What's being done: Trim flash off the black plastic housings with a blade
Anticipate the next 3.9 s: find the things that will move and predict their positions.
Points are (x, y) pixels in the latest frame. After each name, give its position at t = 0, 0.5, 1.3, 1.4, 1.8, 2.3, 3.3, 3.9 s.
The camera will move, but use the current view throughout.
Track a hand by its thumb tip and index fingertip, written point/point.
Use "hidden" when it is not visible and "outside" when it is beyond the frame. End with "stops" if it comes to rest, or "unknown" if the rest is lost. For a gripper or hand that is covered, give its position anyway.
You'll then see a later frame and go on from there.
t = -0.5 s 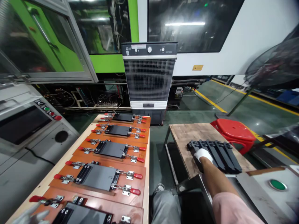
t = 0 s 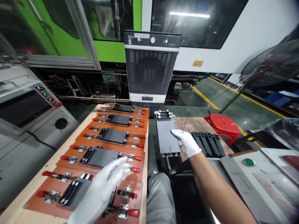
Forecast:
black plastic housing: (167, 134) (151, 172) (138, 209) (131, 214) (110, 188) (93, 197) outside (119, 212)
thin metal blade: (185, 125) (187, 156) (193, 187) (188, 179) outside outside outside outside
left hand: (125, 169)/(127, 156) (145, 182)/(147, 158) (127, 219)/(134, 189) (121, 213)/(128, 190) (106, 204)/(111, 177) (98, 201)/(101, 187) (116, 221)/(114, 182) (124, 209)/(120, 175)
right hand: (171, 130)/(172, 136) (160, 163)/(166, 172) (154, 191)/(161, 203) (168, 192)/(165, 196) outside outside outside outside

